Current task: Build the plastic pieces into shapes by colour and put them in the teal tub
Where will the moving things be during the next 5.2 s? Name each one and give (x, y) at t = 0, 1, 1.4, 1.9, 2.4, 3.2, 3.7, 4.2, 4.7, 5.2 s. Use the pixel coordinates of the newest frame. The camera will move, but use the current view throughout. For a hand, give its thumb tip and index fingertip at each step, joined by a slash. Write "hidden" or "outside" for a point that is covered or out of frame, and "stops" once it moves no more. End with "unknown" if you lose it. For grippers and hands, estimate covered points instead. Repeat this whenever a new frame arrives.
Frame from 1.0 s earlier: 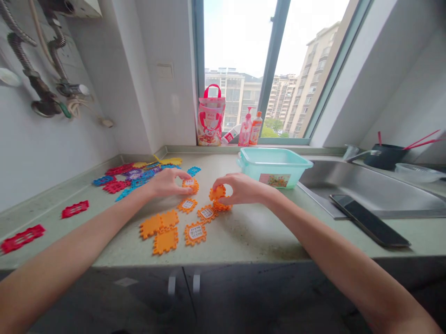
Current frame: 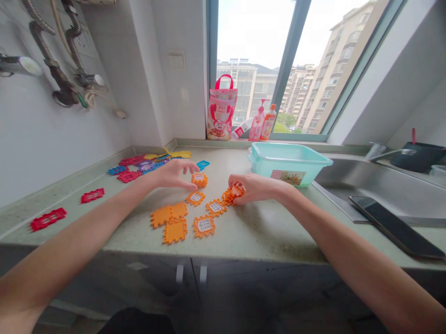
orange tile with white window: (204, 225) (204, 225) (204, 225) (204, 225) (204, 225) (181, 233) (205, 227) (249, 223) (231, 184) hidden
solid orange square tile: (175, 231) (175, 231) (175, 231) (175, 231) (175, 231) (172, 237) (197, 233) (244, 228) hidden hidden
solid orange oblong tile: (169, 214) (169, 214) (169, 214) (169, 214) (169, 214) (163, 201) (193, 209) (202, 206) (197, 179) hidden
small orange frame tile: (196, 198) (196, 175) hidden hidden hidden hidden hidden hidden hidden hidden
open orange frame tile: hidden hidden (230, 184) (218, 179) stops
left hand: (196, 189)/(199, 175) (200, 179)/(199, 172) (201, 187)/(204, 168) (201, 188)/(204, 174) (192, 186)/(194, 169) (166, 213)/(167, 199) (193, 222)/(199, 205) (204, 218)/(206, 202) (196, 192)/(203, 178) (198, 188)/(202, 167)

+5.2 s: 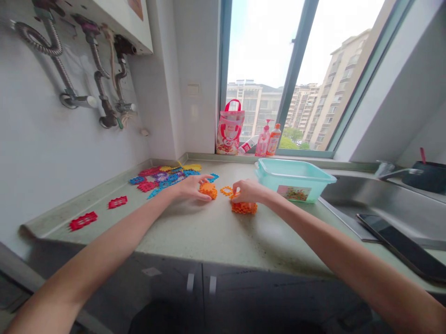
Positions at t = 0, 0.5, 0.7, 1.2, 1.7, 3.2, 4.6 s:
open orange frame tile: (227, 191) (227, 191) (227, 191) (228, 186) (239, 208) (237, 207) hidden
left hand: (209, 199)/(213, 179) (210, 202)/(211, 189) (210, 201)/(211, 190) (210, 201)/(209, 191) (211, 201)/(210, 192) stops
right hand: (233, 201)/(235, 194) (207, 186)/(205, 181) (208, 184)/(206, 179) (228, 192)/(227, 186) (255, 209)/(250, 201) (250, 212)/(244, 204) (237, 214)/(231, 193)

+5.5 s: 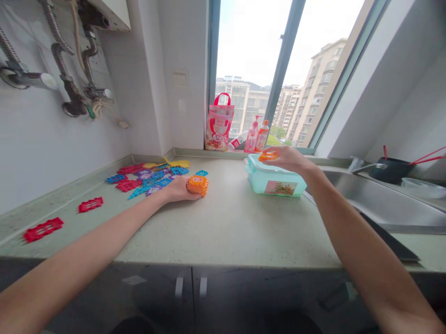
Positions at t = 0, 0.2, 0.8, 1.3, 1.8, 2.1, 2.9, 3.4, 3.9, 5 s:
stack of orange plastic tiles: (197, 186) (197, 186) (212, 183) (236, 171) (262, 159) (265, 167) stops
orange tile with white lattice: hidden hidden hidden (290, 226) (290, 226) (290, 226) (258, 197) (271, 200) (266, 203) hidden
small orange tile: hidden hidden hidden hidden (254, 196) (254, 196) (249, 196) (244, 171) (231, 178) hidden
left hand: (200, 198)/(196, 191) (201, 199)/(198, 192) (218, 194)/(218, 186) (236, 186)/(235, 183) (271, 162)/(268, 142) (243, 162)/(238, 159) (236, 218)/(242, 207) (245, 215)/(254, 204) (253, 215)/(252, 204) (244, 165)/(239, 157)
right hand: (263, 162)/(261, 156) (262, 165)/(263, 155) (262, 167)/(258, 160) (227, 186)/(222, 169) (264, 163)/(262, 141) (289, 156)/(283, 145) (246, 197)/(244, 195) (269, 165)/(266, 163) (263, 174)/(255, 172) (287, 160)/(281, 152)

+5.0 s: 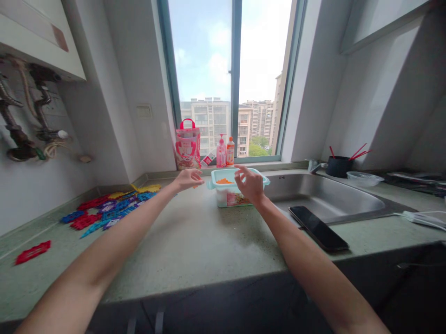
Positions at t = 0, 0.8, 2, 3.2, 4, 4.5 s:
blue plastic tile: (72, 216) (72, 216) (72, 216) (72, 216) (72, 216) (175, 216)
left hand: (205, 183)/(203, 176) (212, 177)/(213, 180) (132, 198)/(134, 194) (94, 214)/(82, 212) (122, 209)/(125, 204) (127, 217)/(132, 206)
right hand: (238, 174)/(234, 167) (236, 177)/(233, 174) (200, 215)/(189, 214) (198, 226)/(193, 229) (195, 227)/(191, 227) (172, 231)/(162, 218)

